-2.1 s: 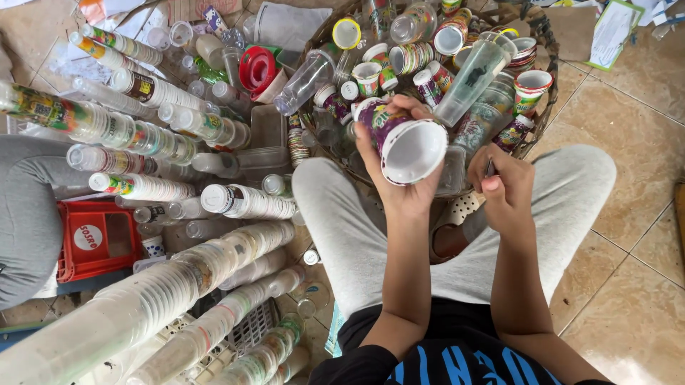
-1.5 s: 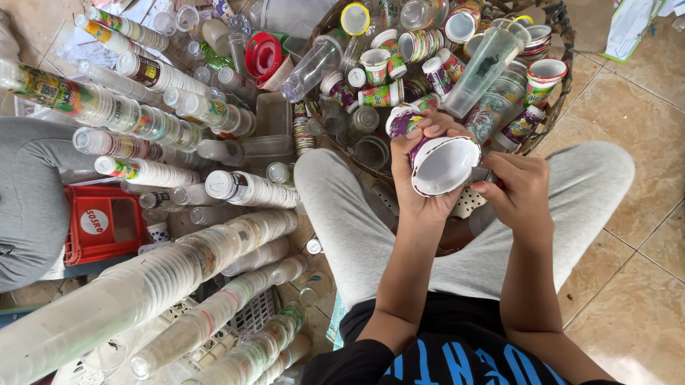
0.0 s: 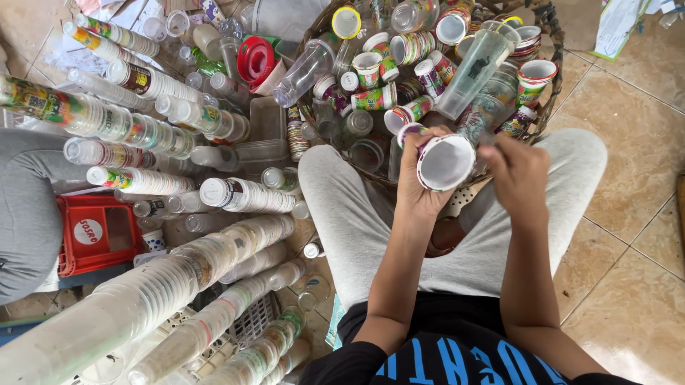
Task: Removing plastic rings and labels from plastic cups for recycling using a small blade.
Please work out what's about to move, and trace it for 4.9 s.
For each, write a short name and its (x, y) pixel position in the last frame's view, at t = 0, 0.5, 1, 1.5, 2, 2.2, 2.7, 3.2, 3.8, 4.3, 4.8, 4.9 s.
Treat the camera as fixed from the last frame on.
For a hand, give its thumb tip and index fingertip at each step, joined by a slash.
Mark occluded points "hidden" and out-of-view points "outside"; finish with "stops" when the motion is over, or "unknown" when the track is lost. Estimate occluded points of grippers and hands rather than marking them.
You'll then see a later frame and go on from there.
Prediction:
purple printed plastic cup: (440, 158) (438, 153) (430, 142) (429, 123) (417, 118) (421, 119) (423, 127) (409, 122) (452, 143) (458, 138) (453, 133) (452, 134)
red utility knife: (488, 150) (498, 171) (498, 169) (480, 142) (462, 129) (465, 128) (468, 136) (509, 159) (501, 189) (506, 183) (500, 179) (500, 179)
left hand: (424, 140)/(423, 136) (420, 132)/(418, 131) (413, 127)/(409, 128) (412, 105)/(424, 102) (411, 100)/(420, 95) (414, 101)/(423, 96) (408, 105)/(417, 104) (403, 120)/(420, 99) (465, 138)/(452, 111) (483, 120)/(469, 129) (479, 110)/(456, 124) (480, 112)/(456, 125)
right hand: (477, 150)/(491, 160) (462, 171)/(477, 174) (461, 157)/(476, 168) (472, 138)/(482, 154) (454, 130)/(471, 140) (459, 129)/(468, 135) (465, 144)/(461, 133) (491, 159)/(501, 136) (468, 182)/(479, 179) (470, 168)/(477, 179) (468, 162)/(472, 171) (468, 161)/(471, 169)

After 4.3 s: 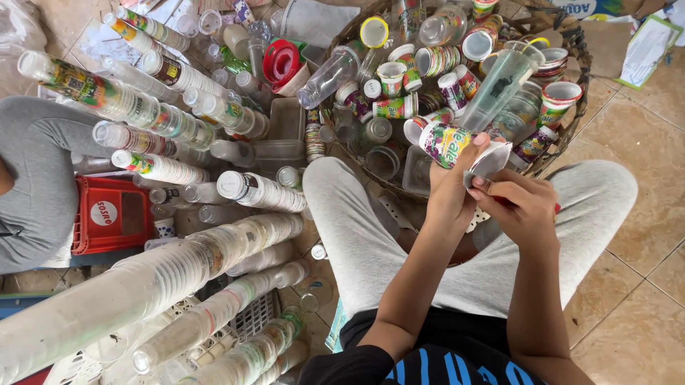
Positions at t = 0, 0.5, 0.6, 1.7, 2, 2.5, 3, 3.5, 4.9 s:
purple printed plastic cup: (460, 151) (456, 146) (455, 147) (430, 147) (436, 150) (451, 152) (458, 154) (458, 151) (454, 150)
red utility knife: (505, 198) (500, 194) (500, 195) (482, 188) (485, 188) (496, 194) (508, 188) (504, 186) (501, 184)
left hand: (486, 135)/(472, 143) (482, 125)/(460, 137) (483, 127)/(459, 138) (444, 124)/(435, 139) (448, 128)/(443, 138) (475, 135)/(459, 141) (471, 135)/(467, 145) (477, 131)/(468, 138) (467, 130)/(467, 133)
right hand: (471, 181)/(477, 192) (470, 175)/(473, 184) (470, 175)/(472, 182) (450, 169)/(454, 175) (458, 176)/(457, 177) (468, 177)/(471, 182) (476, 175)/(480, 180) (472, 170)/(475, 175) (468, 169)/(472, 170)

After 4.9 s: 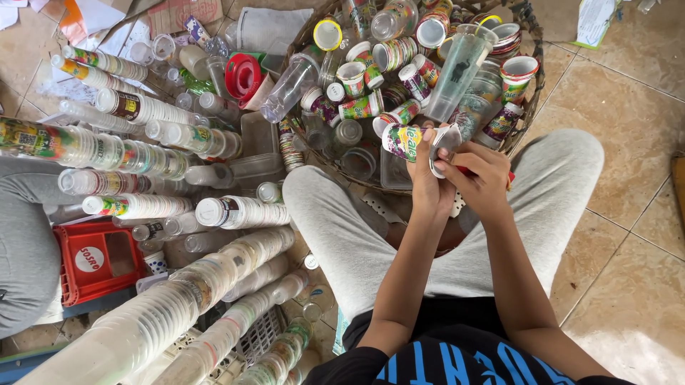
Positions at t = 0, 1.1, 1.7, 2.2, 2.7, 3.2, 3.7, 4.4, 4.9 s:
purple printed plastic cup: (420, 144) (404, 142) (377, 156) (396, 155) (404, 152) (393, 150) (390, 150) (399, 153) (413, 154)
red utility knife: (471, 171) (473, 164) (439, 184) (456, 165) (458, 168) (447, 159) (444, 156) (468, 158) (466, 171)
left hand: (428, 123)/(430, 126) (374, 132)/(396, 119) (348, 135)/(360, 127) (367, 142)/(372, 141) (379, 139)/(382, 138) (370, 138)/(367, 136) (370, 137)/(366, 140) (377, 134)/(376, 131) (393, 141)/(389, 140)
right hand: (438, 161)/(442, 161) (451, 161)/(456, 148) (413, 182)/(428, 190) (431, 156)/(435, 167) (442, 169)/(450, 178) (439, 156)/(429, 153) (440, 154)/(430, 159) (458, 150)/(458, 165) (451, 166)/(458, 183)

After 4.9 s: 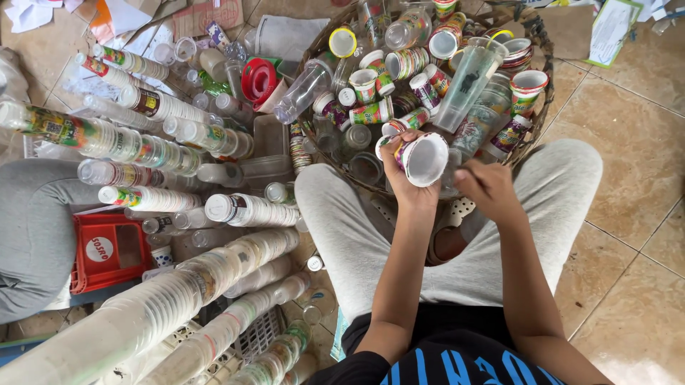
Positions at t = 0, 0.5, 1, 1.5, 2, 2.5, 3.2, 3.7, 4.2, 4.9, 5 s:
purple printed plastic cup: (418, 156) (432, 156) (429, 156) (407, 160) (397, 164) (398, 162) (411, 161) (405, 158) (400, 148) (402, 153) (407, 154)
red utility knife: (471, 176) (469, 179) (472, 167) (466, 169) (466, 186) (482, 185) (495, 184) (492, 181) (496, 176) (491, 181) (487, 182)
left hand: (400, 142)/(396, 141) (412, 135)/(408, 137) (412, 135)/(406, 137) (382, 142)/(384, 140) (372, 155)/(376, 153) (370, 148)/(375, 147) (386, 144)/(390, 142) (385, 146)/(387, 148) (384, 133)/(387, 136) stops
right hand: (456, 170)/(462, 188) (460, 175)/(469, 196) (465, 165)/(470, 186) (464, 172)/(459, 153) (448, 179)/(450, 177) (442, 181)/(442, 182) (447, 184)/(450, 188) (445, 173)/(449, 177) (442, 171)/(449, 178) (457, 175)/(462, 175) (454, 179)/(457, 176)

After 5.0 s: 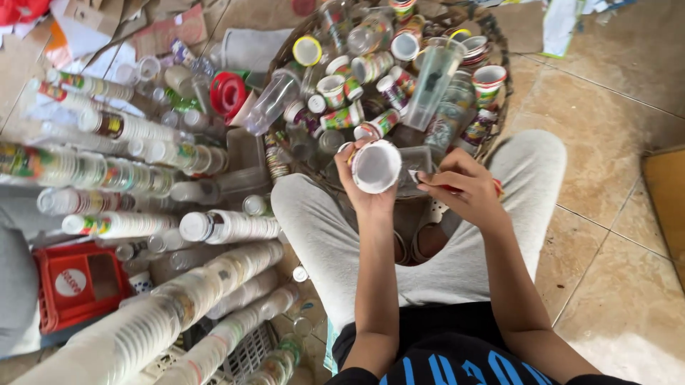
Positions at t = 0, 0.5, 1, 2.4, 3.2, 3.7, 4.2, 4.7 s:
purple printed plastic cup: (375, 165) (383, 169) (383, 167) (381, 166) (362, 160) (287, 176) (268, 292) (304, 263)
red utility knife: (454, 185) (451, 185) (448, 181) (438, 181) (441, 164) (426, 157) (424, 170) (414, 183)
left hand: (350, 147)/(353, 147) (355, 150)/(362, 146) (354, 145)/(365, 144) (355, 147)/(362, 148) (342, 144)/(347, 149) (263, 175)/(268, 163) (276, 289)/(258, 286) (305, 276)/(298, 259)
right hand: (422, 185)/(425, 182) (417, 179)/(417, 179) (416, 180)/(416, 174) (414, 173)/(427, 170) (417, 158)/(430, 155) (401, 141)/(413, 129) (391, 141)/(393, 140) (389, 157)/(400, 148)

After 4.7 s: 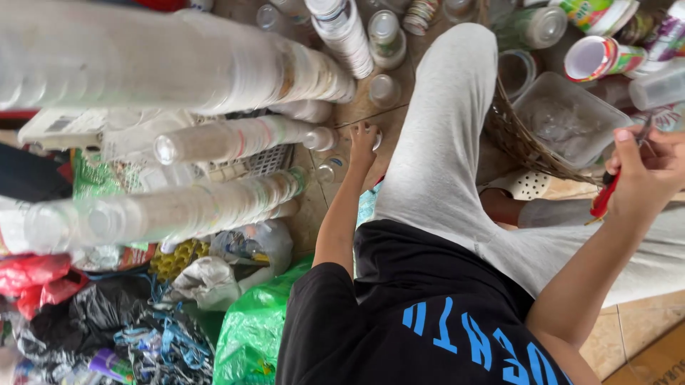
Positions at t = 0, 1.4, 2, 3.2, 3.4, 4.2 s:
purple printed plastic cup: (374, 139) (371, 155) stops
red utility knife: (614, 182) (599, 197) (585, 155) outside outside outside
left hand: (367, 151)/(376, 132) (576, 195)/(574, 166) (567, 180)/(567, 155) (538, 171)/(548, 168) (540, 167)/(548, 166) (644, 194)/(648, 149)
right hand: (625, 134)/(657, 137) (664, 167)/(654, 174) (582, 153)/(563, 144) (680, 165)/outside (661, 159)/(677, 165) outside

